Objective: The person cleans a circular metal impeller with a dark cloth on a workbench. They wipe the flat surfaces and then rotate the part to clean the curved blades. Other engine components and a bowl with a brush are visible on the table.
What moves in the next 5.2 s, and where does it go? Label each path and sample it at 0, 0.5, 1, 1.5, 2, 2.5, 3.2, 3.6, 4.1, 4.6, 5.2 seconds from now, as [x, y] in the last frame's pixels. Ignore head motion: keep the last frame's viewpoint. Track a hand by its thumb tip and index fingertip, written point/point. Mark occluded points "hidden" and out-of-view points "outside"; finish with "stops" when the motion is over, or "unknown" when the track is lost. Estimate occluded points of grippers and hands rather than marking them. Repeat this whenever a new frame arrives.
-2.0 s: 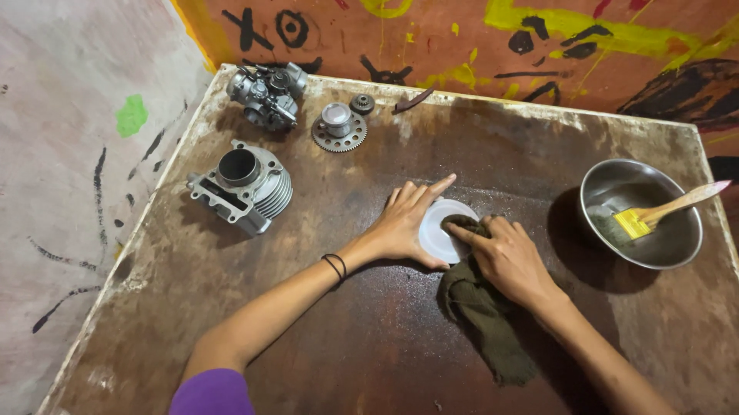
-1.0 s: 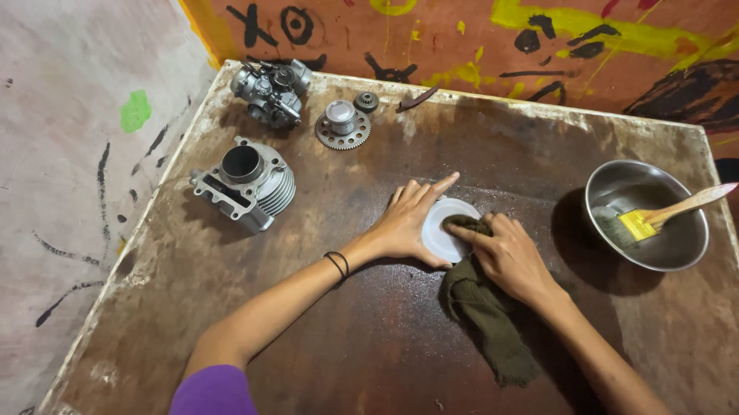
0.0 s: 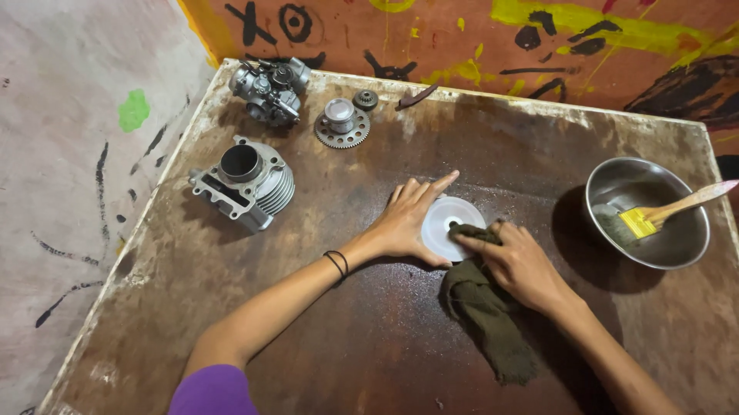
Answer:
round finned metal impeller: [454, 228] [453, 228] [452, 230] [449, 228] [462, 226] [493, 93] [493, 94] [577, 160] [466, 108] [500, 94] [495, 109]
dark olive cloth: [485, 302] [485, 302] [485, 301] [485, 301] [491, 295] [501, 256] [498, 272] [696, 154] [474, 144] [496, 197] [538, 157]
left hand: [443, 266]/[453, 171] [445, 267]/[454, 172] [444, 268]/[451, 174] [444, 266]/[456, 176] [460, 261]/[477, 178] [441, 90]/[503, 31] [420, 91]/[495, 24] [522, 117]/[598, 91] [404, 91]/[482, 33] [465, 114]/[506, 36] [548, 135]/[543, 110]
right hand: [488, 261]/[457, 235] [486, 250]/[462, 225] [481, 247]/[456, 222] [483, 230]/[479, 201] [519, 219]/[513, 192] [499, 197]/[494, 146] [523, 219]/[514, 168] [716, 84]/outside [460, 196]/[470, 113] [490, 129]/[506, 139] [577, 34]/[614, 4]

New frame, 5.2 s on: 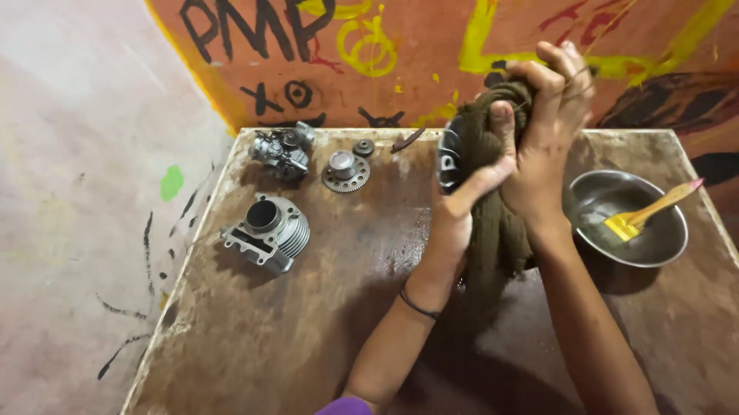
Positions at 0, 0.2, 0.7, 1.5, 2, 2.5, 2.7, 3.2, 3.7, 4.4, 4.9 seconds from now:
round finned metal impeller: [460, 150] [451, 134] [484, 146] [444, 173] [460, 178] [450, 184] [420, 194] [436, 191] [442, 198] [445, 205] [447, 208]
dark olive cloth: [493, 184] [481, 155] [533, 147] [429, 224] [450, 219] [450, 235] [473, 243] [497, 253] [505, 265] [531, 283] [538, 289]
left hand: [504, 166]/[500, 146] [454, 148]/[456, 125] [502, 169]/[467, 93] [362, 172]/[423, 128] [400, 163]/[465, 120] [402, 174]/[450, 126] [363, 181]/[410, 123] [377, 185]/[438, 136] [377, 197]/[448, 140] [375, 203]/[457, 147] [377, 206]/[455, 156]
right hand: [497, 95]/[524, 70] [487, 159]/[528, 82] [578, 124]/[569, 106] [429, 241]/[435, 203] [486, 244]/[467, 191] [494, 276]/[448, 215] [490, 284]/[470, 212] [496, 292]/[492, 220] [497, 312]/[497, 240] [524, 323]/[512, 276] [534, 319]/[524, 258]

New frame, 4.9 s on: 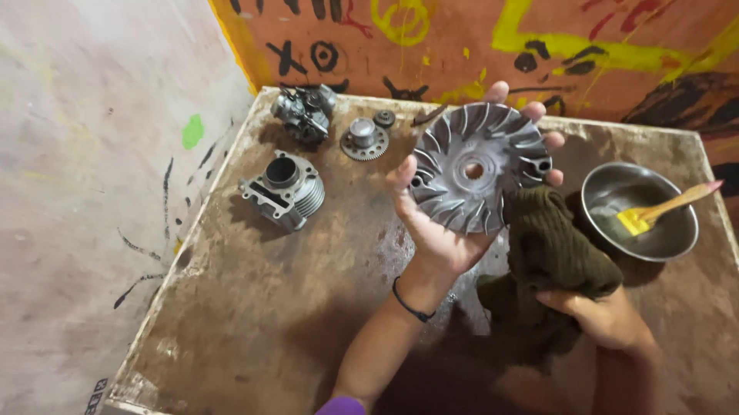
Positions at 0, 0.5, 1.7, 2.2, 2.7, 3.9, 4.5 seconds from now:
round finned metal impeller: [478, 168] [484, 168] [489, 173] [505, 181] [515, 181] [517, 185] [500, 177]
dark olive cloth: [551, 265] [538, 267] [552, 276] [553, 271] [559, 277] [560, 273] [538, 282]
left hand: [407, 160]/[494, 115] [426, 161]/[515, 116] [418, 160]/[499, 127] [432, 169]/[535, 129] [445, 176]/[504, 159] [453, 168]/[526, 155] [426, 162]/[526, 130]
right hand: [542, 294]/[541, 234] [537, 297]/[534, 246] [544, 311]/[541, 246] [549, 304]/[544, 245] [559, 309]/[558, 241] [554, 304]/[554, 243] [531, 319]/[533, 255]

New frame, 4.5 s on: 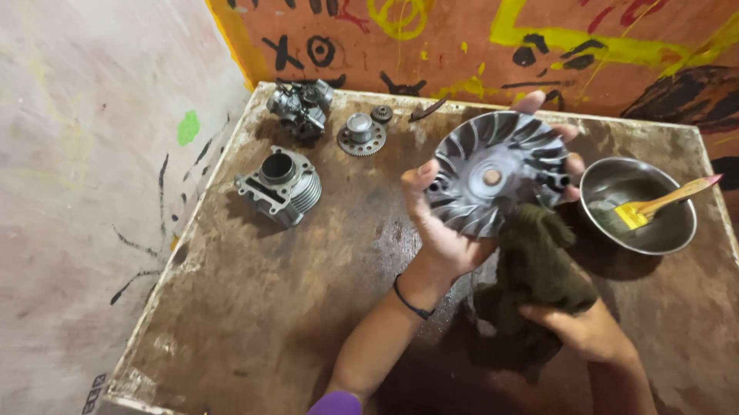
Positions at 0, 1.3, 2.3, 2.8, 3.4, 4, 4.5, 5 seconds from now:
round finned metal impeller: [498, 174] [477, 164] [495, 175] [496, 182] [515, 186] [492, 168] [506, 181] [509, 180]
dark olive cloth: [535, 280] [516, 274] [534, 262] [538, 287] [542, 276] [516, 275] [504, 295] [512, 274]
left hand: [423, 159]/[523, 128] [404, 156]/[478, 128] [428, 178]/[526, 117] [425, 184]/[494, 157] [447, 191]/[541, 128] [421, 176]/[502, 126] [439, 172]/[535, 127] [436, 158]/[533, 132]
right hand: [528, 317]/[530, 253] [502, 310]/[496, 258] [530, 307]/[522, 265] [555, 325]/[534, 255] [551, 320]/[524, 271] [520, 320]/[501, 275] [503, 328]/[494, 281] [512, 301]/[508, 248]

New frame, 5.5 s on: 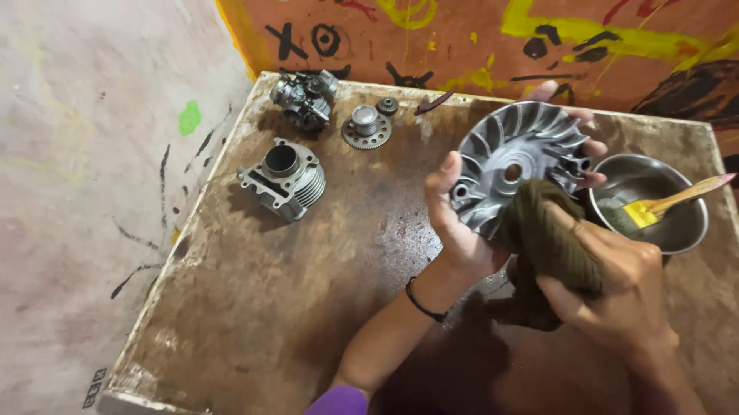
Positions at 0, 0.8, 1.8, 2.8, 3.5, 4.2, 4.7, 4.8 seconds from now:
round finned metal impeller: [517, 169] [511, 162] [484, 151] [487, 160] [486, 161] [495, 160] [526, 175] [529, 193]
dark olive cloth: [547, 244] [552, 251] [516, 207] [552, 209] [506, 250] [520, 238] [587, 177] [567, 172]
left hand: [447, 161]/[538, 120] [441, 148]/[534, 112] [426, 142]/[500, 105] [428, 145]/[506, 106] [428, 143]/[504, 105] [437, 136]/[521, 107] [490, 150]/[542, 135] [514, 150]/[554, 144]
right hand: [539, 281]/[543, 214] [541, 296]/[527, 222] [517, 234]/[538, 170] [564, 199]/[582, 155] [525, 254]/[515, 202] [536, 238]/[532, 171] [597, 161]/[639, 112] [543, 197]/[587, 117]

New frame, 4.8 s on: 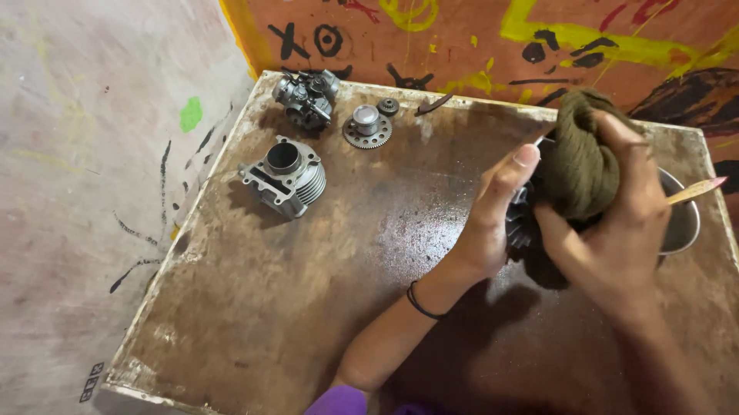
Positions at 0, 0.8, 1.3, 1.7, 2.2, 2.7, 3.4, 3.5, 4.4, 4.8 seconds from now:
round finned metal impeller: [536, 194] [511, 157] [533, 180] [496, 157] [500, 159] [495, 161] [497, 164] [501, 167] [499, 167] [511, 171]
dark olive cloth: [575, 173] [555, 205] [546, 197] [535, 225] [514, 248] [540, 227] [542, 229] [534, 240] [544, 242] [567, 235]
left hand: [523, 150]/[562, 146] [462, 128]/[535, 106] [506, 148]/[562, 136] [442, 131]/[512, 110] [450, 137]/[517, 109] [442, 138]/[507, 112] [442, 140]/[511, 117] [443, 142]/[517, 118] [446, 144]/[514, 119] [462, 148]/[529, 124]
right hand: [550, 198]/[598, 118] [563, 225]/[561, 154] [540, 236]/[555, 160] [526, 231]/[543, 178] [525, 277]/[504, 217] [554, 232]/[535, 183] [542, 234]/[531, 193] [557, 244]/[535, 190] [561, 259]/[527, 201] [584, 248]/[568, 181]

